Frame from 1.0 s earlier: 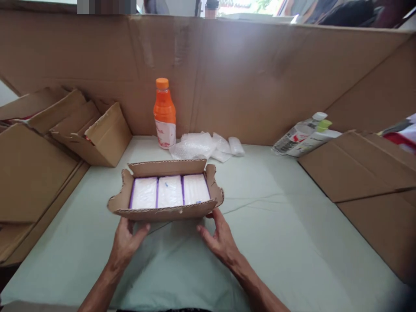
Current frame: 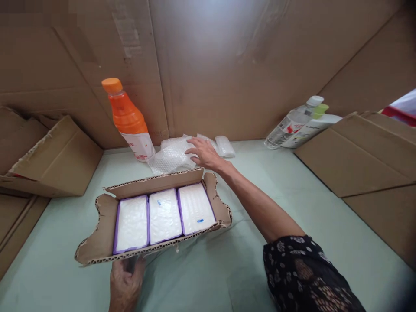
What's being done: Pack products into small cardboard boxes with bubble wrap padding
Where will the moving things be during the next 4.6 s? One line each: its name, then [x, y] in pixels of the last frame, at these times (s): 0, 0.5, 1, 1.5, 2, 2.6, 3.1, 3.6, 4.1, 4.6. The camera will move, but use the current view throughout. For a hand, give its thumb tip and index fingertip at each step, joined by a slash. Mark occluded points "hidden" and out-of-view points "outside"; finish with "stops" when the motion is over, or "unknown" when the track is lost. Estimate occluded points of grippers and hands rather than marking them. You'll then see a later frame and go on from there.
cardboard box with purple tissue packs: [157, 221] [161, 213] [156, 211] [158, 216] [161, 212] [161, 188] [168, 184] stops
bubble wrap sheet: [173, 156] [178, 153] [213, 163] [250, 173] stops
bubble wrap sheet: hidden hidden [191, 153] [191, 151] [235, 182] [235, 195] [237, 200] [179, 261] [180, 256] [183, 253]
left hand: [141, 249]/[132, 242] [143, 247]/[133, 236] [143, 249]/[133, 236] [141, 247]/[133, 240] [142, 248]/[132, 235] [147, 217]/[139, 208] [154, 263]/[151, 241] [167, 274]/[168, 263] [131, 277]/[133, 266] [156, 264]/[164, 257]

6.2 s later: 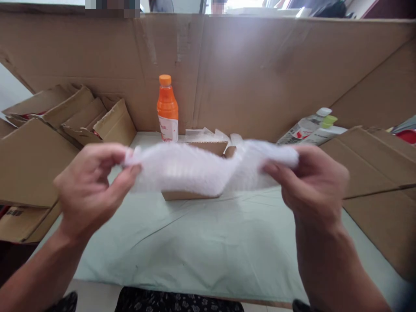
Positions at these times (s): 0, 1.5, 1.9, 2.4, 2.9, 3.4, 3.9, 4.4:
cardboard box with purple tissue packs: [194, 173] [194, 173] [170, 173] [286, 208] [369, 199] [364, 168] [351, 163] [284, 158]
bubble wrap sheet: [258, 167] [258, 167] [258, 167] [258, 167] [258, 167] [258, 167] [258, 167] [245, 160]
bubble wrap sheet: [208, 169] [197, 166] [172, 167] [276, 206] [377, 201] [397, 190] [388, 184] hidden
left hand: [135, 163]/[128, 154] [134, 168]/[128, 155] [152, 191]/[144, 185] [234, 219]/[230, 195] [313, 230]/[308, 198] [310, 206]/[309, 183] [275, 257]/[283, 241] [170, 206]/[176, 198]
right hand: [262, 160]/[264, 156] [257, 174]/[254, 167] [203, 189]/[206, 167] [311, 244]/[310, 236] [326, 235]/[343, 228] [313, 203]/[325, 198] [307, 201]/[319, 193] [252, 164]/[259, 160]

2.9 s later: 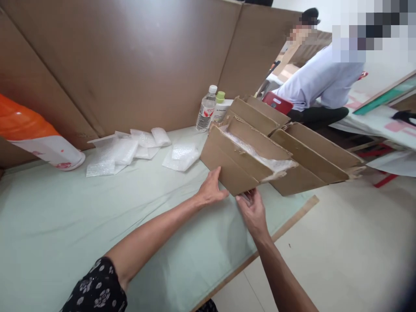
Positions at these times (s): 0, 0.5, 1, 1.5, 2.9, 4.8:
cardboard box with purple tissue packs: [242, 159] [233, 136] [233, 134] [220, 136] stops
cardboard box with red snack packets: outside outside outside outside [21, 292] [20, 198]
bubble wrap sheet: [181, 157] [181, 157] [181, 157] [168, 153] [129, 171] [143, 226]
bubble wrap sheet: [254, 153] [262, 139] [257, 136] hidden hidden hidden
left hand: [228, 195]/[221, 167] [225, 173]/[222, 152] [211, 235]/[214, 214] [74, 263]/[85, 242] outside [96, 302]/[107, 296]
right hand: [236, 195]/[246, 181] [226, 169]/[234, 159] [223, 169]/[230, 158] [174, 155]/[181, 148] [109, 288]/[107, 241] [161, 169]/[165, 164]

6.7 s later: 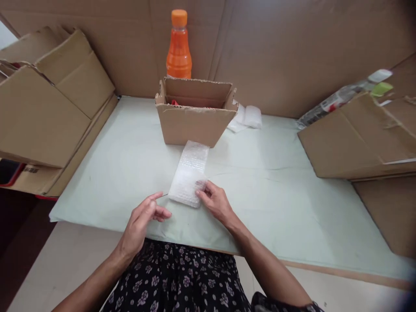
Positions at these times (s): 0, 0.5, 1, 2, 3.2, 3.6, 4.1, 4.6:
cardboard box with red snack packets: [195, 115] [195, 115] [195, 115] [195, 115] [191, 156] [190, 159] [192, 157] [227, 142]
bubble wrap sheet: [190, 173] [187, 172] [182, 179] [182, 183] [242, 137] [177, 170] [185, 169] [219, 153]
left hand: [157, 198]/[164, 194] [173, 197]/[180, 190] [170, 194]/[173, 186] [163, 193]/[159, 180] [167, 174]/[177, 172] [166, 182]/[174, 181] [151, 184]/[136, 162] [190, 162]/[185, 154]
right hand: [195, 191]/[194, 192] [193, 198]/[195, 180] [195, 203]/[192, 194] [185, 193]/[181, 186] [251, 147]/[255, 139] [190, 166]/[194, 174] [267, 155]/[265, 154] [241, 169]/[244, 168]

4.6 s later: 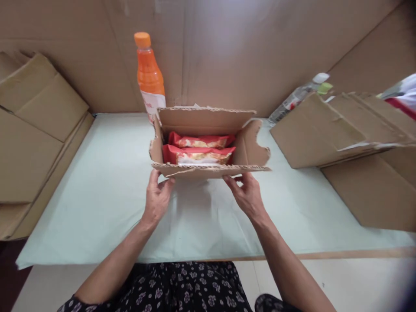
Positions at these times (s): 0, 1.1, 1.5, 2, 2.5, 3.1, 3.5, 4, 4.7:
cardboard box with red snack packets: [205, 149] [375, 206] [350, 192] stops
cardboard box with white carton: [26, 158] [26, 158] [26, 158] [26, 158] outside [155, 180] [155, 184] [153, 188] [151, 139]
bubble wrap sheet: [176, 128] [176, 128] [176, 128] [176, 128] [176, 128] [176, 128] [176, 128] [176, 128] [201, 149]
left hand: [170, 175]/[166, 168] [328, 226]/[326, 197] [288, 231]/[297, 218] [55, 143]/[5, 122] [12, 171]/outside unknown
right hand: [221, 174]/[224, 172] [352, 234]/[368, 230] [328, 235]/[335, 230] unknown

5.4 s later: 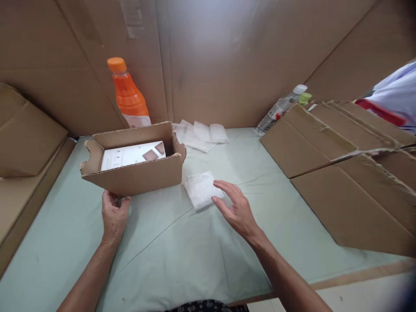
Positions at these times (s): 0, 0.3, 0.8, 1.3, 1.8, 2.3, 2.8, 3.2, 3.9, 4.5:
cardboard box with white carton: [135, 165] [136, 159] [135, 152] stops
bubble wrap sheet: [203, 190] [211, 187] [203, 193] [178, 216] [160, 225] [162, 226] [161, 223] [161, 227] stops
curled bubble wrap sheet: [218, 133] [218, 133] [218, 133] [218, 133] [218, 133] [212, 134] [221, 173] [220, 200] [214, 142] [214, 142]
left hand: [129, 195]/[116, 188] [128, 184]/[119, 179] [150, 213]/[146, 201] [166, 229]/[170, 211] [155, 219]/[154, 208] [153, 213]/[144, 200] [152, 214]/[146, 202] [152, 216]/[146, 204] [150, 216]/[145, 209] [153, 216]/[149, 207]
right hand: [213, 198]/[208, 186] [175, 179]/[173, 160] [212, 179]/[210, 179] [199, 239]/[193, 239] [199, 204]/[193, 202] [194, 144]/[193, 140] [223, 190]/[218, 188] [228, 183]/[225, 175] [194, 130]/[190, 127] [221, 151]/[213, 141]

